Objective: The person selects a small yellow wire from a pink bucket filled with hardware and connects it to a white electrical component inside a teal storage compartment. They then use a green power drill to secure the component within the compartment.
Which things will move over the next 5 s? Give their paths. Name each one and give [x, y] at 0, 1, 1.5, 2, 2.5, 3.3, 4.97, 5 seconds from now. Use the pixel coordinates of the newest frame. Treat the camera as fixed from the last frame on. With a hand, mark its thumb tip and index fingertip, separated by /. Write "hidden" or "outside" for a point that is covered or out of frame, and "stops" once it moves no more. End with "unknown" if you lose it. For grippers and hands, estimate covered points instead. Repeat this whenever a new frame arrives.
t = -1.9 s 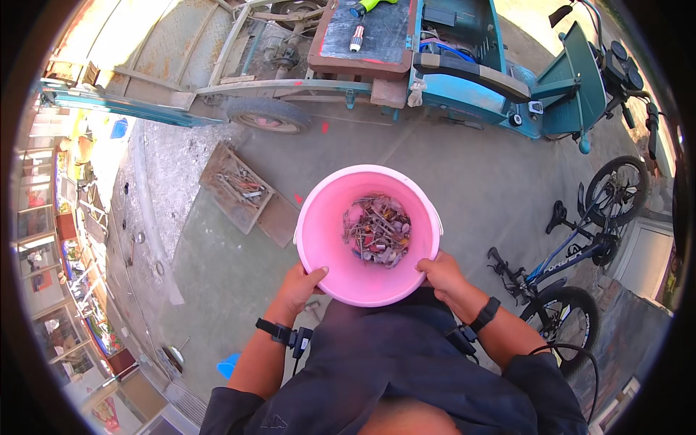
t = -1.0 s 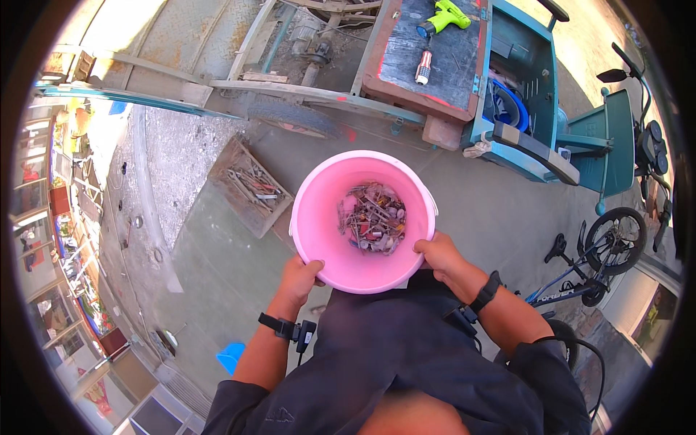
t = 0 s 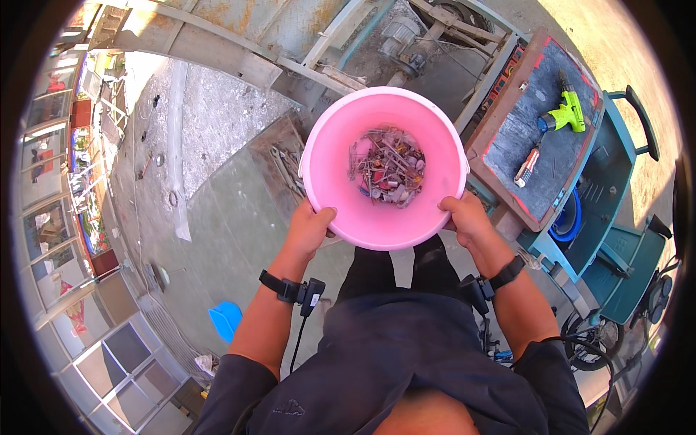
pink plastic bucket of hardware: [384, 169] [395, 157] [388, 158] [383, 155] [382, 156] [396, 154] [376, 232] [375, 231]
thin brass screw: hidden hidden hidden hidden [390, 140] [361, 143] [306, 257] [308, 259]
small brass sleeve: hidden hidden hidden hidden [400, 141] [370, 144] [307, 252] [308, 254]
left hand: [334, 208]/[335, 202] [332, 176]/[327, 165] [402, 141]/[400, 135] [402, 138]/[396, 132] [387, 143]/[386, 140] [357, 147]/[355, 142] [305, 261]/[308, 261] [307, 262]/[310, 262]
right hand: [439, 203]/[436, 189] [453, 174]/[451, 167] [446, 177]/[446, 169] [441, 173]/[440, 169] [441, 175]/[442, 163] [455, 169]/[453, 160] [407, 234]/[405, 227] [404, 231]/[403, 226]

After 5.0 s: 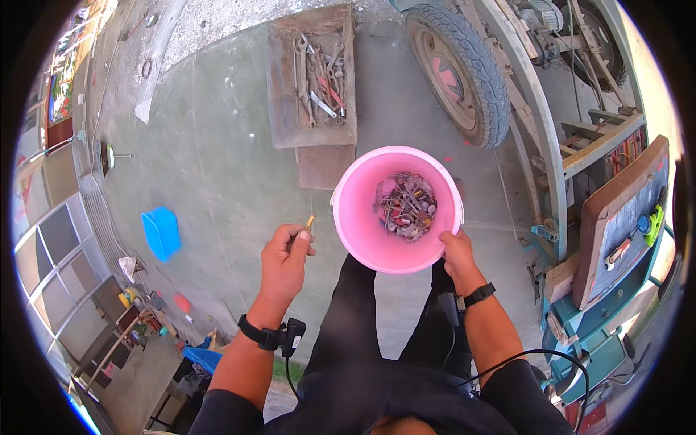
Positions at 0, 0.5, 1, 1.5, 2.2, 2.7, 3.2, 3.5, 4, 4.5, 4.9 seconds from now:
pink plastic bucket of hardware: [397, 209] [402, 185] [412, 193] stops
thin brass screw: [308, 227] [334, 224] [420, 277] [493, 416] [549, 422] [582, 401] [621, 337] [624, 326] [617, 325] [614, 282] [617, 270]
small brass sleeve: [311, 220] [339, 216] [440, 281] [508, 428] [555, 430] [585, 408] [626, 344] [629, 332] [624, 329] hidden hidden
left hand: [305, 233]/[308, 234] [333, 226]/[334, 228] [412, 286]/[414, 277] [483, 420]/[487, 419] [548, 429]/[541, 424] [586, 403]/[580, 401] [621, 338]/[617, 336] [622, 324]/[617, 323] [618, 320]/[608, 327] [617, 282]/[610, 287] [619, 269]/[613, 275]
right hand: [440, 232]/[437, 222] [441, 194]/[442, 186] [439, 282]/[427, 262] [501, 417]/[505, 407] [544, 425]/[555, 418] [577, 404]/[583, 396] [617, 347]/[620, 338] [623, 337]/[627, 329] [620, 330]/[621, 323] [594, 268]/[590, 264] [593, 273]/[589, 272]

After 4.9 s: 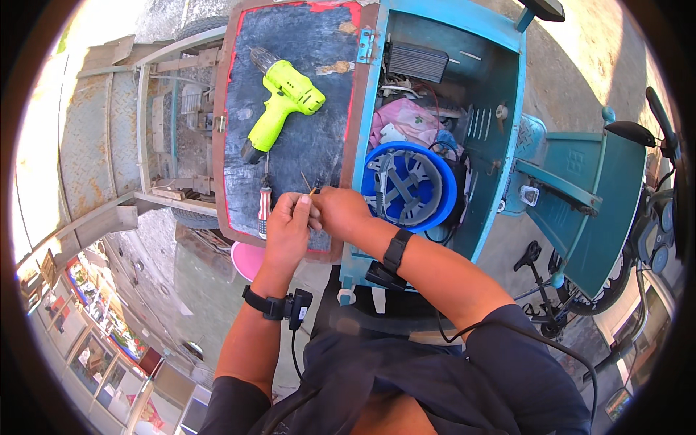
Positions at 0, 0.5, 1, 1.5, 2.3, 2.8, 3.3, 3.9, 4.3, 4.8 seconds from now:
thin brass screw: [312, 192] [313, 177] [323, 193] [330, 185] [421, 111] [427, 99] [416, 101] stops
white circuit breaker: hidden [390, 133] [390, 133] [407, 130] [428, 86] [425, 82] [427, 86] stops
left hand: [304, 195]/[311, 204] [307, 181]/[312, 187] [317, 197]/[321, 202] [325, 190]/[327, 191] [419, 115]/[421, 117] [426, 103]/[424, 104] [417, 104]/[415, 108] stops
right hand: [319, 214]/[320, 215] [398, 136]/[395, 135] [399, 143]/[405, 137] [414, 130]/[416, 131] [439, 90]/[426, 92] [440, 92]/[426, 97] [434, 96]/[428, 98] [429, 107]/[425, 105] stops

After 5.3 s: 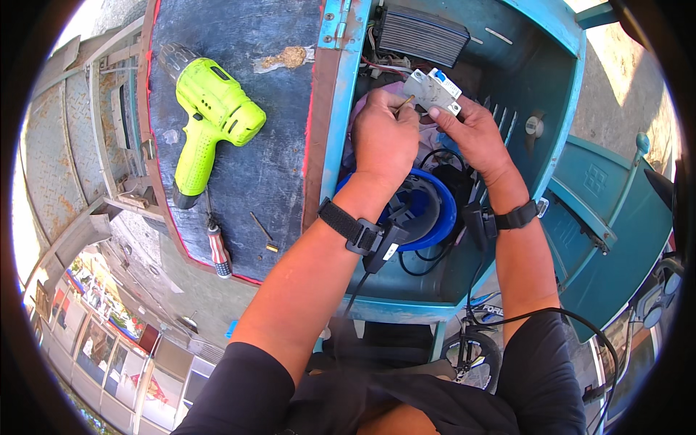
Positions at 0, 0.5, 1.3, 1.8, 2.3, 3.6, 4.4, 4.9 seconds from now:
thin brass screw: [410, 100] [409, 102] [340, 185] [303, 164] [313, 156] [310, 143] hidden hidden
white circuit breaker: [432, 92] [431, 94] [446, 85] [445, 86] [448, 84] [413, 133] hidden hidden
left hand: [408, 106]/[400, 105] [409, 103]/[413, 111] [336, 195]/[330, 187] [302, 171]/[294, 165] [311, 162]/[304, 154] [308, 149]/[300, 143] [265, 314]/[267, 311] [270, 308]/[273, 305]
right hand: [430, 111]/[424, 97] [430, 111]/[426, 99] [459, 82]/[435, 90] [475, 76]/[436, 86] [483, 76]/[442, 83] [436, 155]/[450, 128] [298, 231]/[298, 216] [286, 247]/[284, 240]

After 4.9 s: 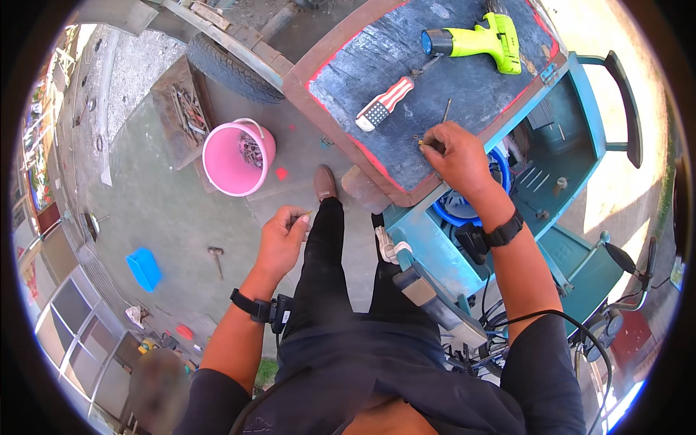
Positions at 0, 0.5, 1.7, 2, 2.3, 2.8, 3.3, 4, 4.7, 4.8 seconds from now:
thin brass screw: hidden hidden [325, 253] [303, 250] [288, 248] [286, 242] [276, 252] [222, 184] [199, 150] [195, 147]
small brass sleeve: [421, 142] [423, 139] [342, 249] [315, 246] [299, 245] [323, 231] [312, 239] [272, 177] [254, 146] [254, 138]
left hand: [304, 217]/[306, 216] [285, 217]/[286, 219] [314, 261]/[316, 257] [288, 246]/[302, 257] [274, 245]/[287, 254] [276, 243]/[283, 247] [269, 255]/[273, 255] [210, 216]/[215, 212] [207, 159]/[203, 150] [205, 155]/[199, 147]
right hand: [425, 149]/[428, 142] [423, 143]/[426, 135] [337, 251]/[343, 244] [322, 253]/[315, 237] [309, 250]/[299, 237] [326, 237]/[325, 224] [313, 243]/[311, 234] [284, 181]/[282, 182] [256, 149]/[254, 144] [254, 142]/[254, 136]

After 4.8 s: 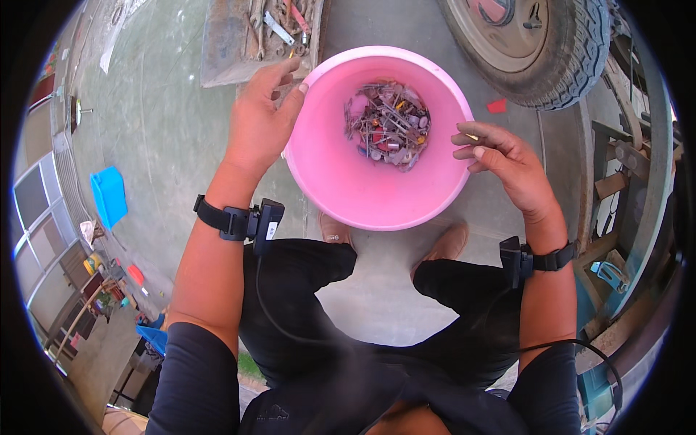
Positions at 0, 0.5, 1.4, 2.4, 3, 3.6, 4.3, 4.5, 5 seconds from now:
left hand: [307, 89]/[298, 61] [334, 80]/[319, 48] [381, 121]/[394, 112] [369, 133]/[366, 134] [409, 157]/[412, 152] [358, 160]/[354, 159] [349, 170]/[347, 169] [350, 162]/[348, 161] [380, 152]/[376, 151]
right hand: [475, 150]/[458, 128] [482, 148]/[464, 130] [453, 95]/[458, 74] [448, 95]/[443, 85] stops

